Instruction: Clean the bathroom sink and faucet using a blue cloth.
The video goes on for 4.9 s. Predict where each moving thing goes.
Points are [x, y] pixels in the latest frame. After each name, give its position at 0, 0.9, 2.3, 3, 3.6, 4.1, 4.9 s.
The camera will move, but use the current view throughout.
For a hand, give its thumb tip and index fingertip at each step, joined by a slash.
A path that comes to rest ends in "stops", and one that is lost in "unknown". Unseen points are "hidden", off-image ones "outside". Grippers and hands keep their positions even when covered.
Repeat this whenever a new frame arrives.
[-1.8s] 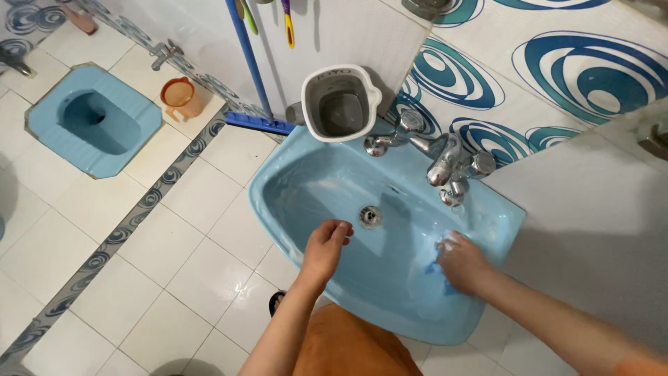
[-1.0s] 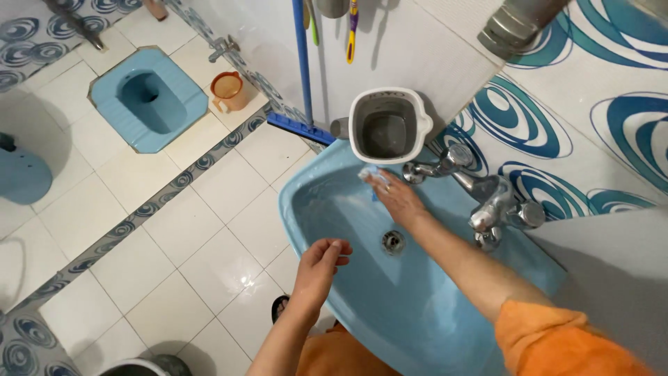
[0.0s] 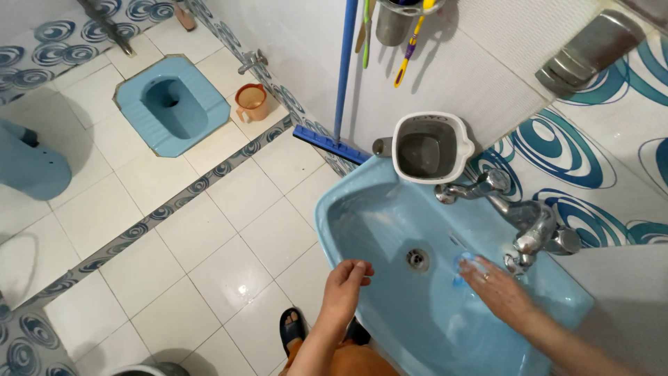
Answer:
blue cloth: [463, 267] [474, 228] [441, 237] [389, 236] [411, 271] [397, 254] [443, 316]
left hand: [361, 263]/[370, 267] [380, 258]/[387, 265] [400, 229]/[402, 236] [396, 228]/[401, 236] [402, 240]/[404, 249] [397, 249]/[399, 257] [393, 247]/[393, 255]
right hand: [479, 281]/[458, 264] [453, 239]/[479, 213] [437, 227]/[457, 253] [422, 255]/[417, 251] [396, 287]/[407, 272] [372, 263]/[395, 250] [428, 321]/[450, 308]

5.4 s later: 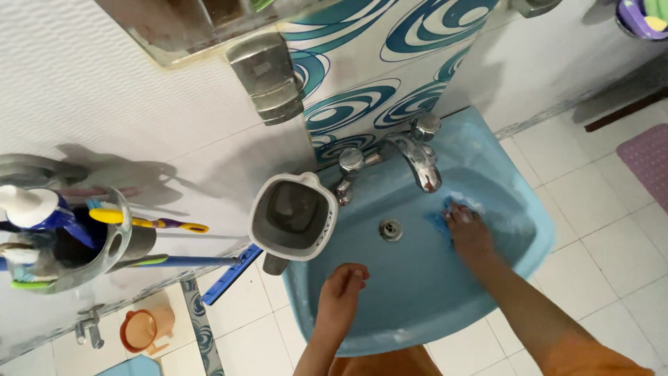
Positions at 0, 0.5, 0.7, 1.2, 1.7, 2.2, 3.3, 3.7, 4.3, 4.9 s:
blue cloth: [450, 218] [384, 230] [385, 229] [384, 234] [382, 238] [383, 239] [387, 237] [401, 265] [385, 281] [375, 294]
left hand: [358, 273]/[366, 274] [355, 280]/[361, 279] [357, 276]/[364, 275] [351, 262]/[360, 261] [354, 272]/[361, 269] [356, 271]/[363, 269] [352, 276]/[358, 275] [354, 276]/[359, 275] [358, 278]/[363, 275] [356, 283]/[361, 280]
right hand: [445, 233]/[437, 219] [394, 238]/[393, 236] [394, 229]/[397, 230] [388, 234]/[393, 233] [392, 241]/[390, 236] [391, 242]/[392, 239] [393, 243]/[391, 240] [413, 254]/[402, 248] [399, 288]/[393, 275] [375, 302]/[377, 296]

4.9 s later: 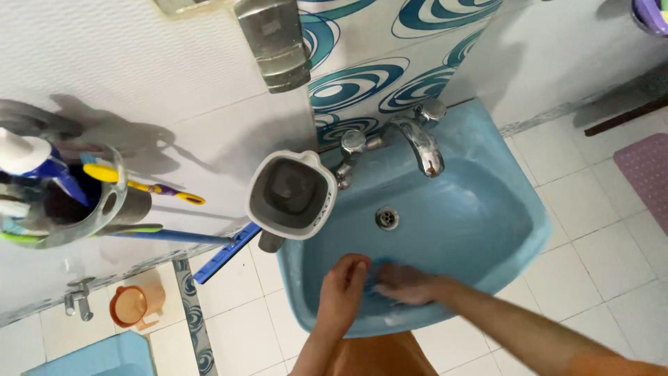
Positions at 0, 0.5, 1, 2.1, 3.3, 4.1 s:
blue cloth: [379, 280] hidden hidden hidden hidden [414, 268]
left hand: [363, 266]/[368, 264] [361, 276]/[368, 273] [363, 286]/[370, 283] [400, 266]/[405, 261] [362, 281]/[366, 276] [297, 228]/[260, 233]
right hand: [380, 287]/[381, 282] [368, 295]/[365, 286] [347, 301]/[348, 288] [381, 296]/[376, 287] [358, 304]/[349, 281] [422, 286]/[411, 270]

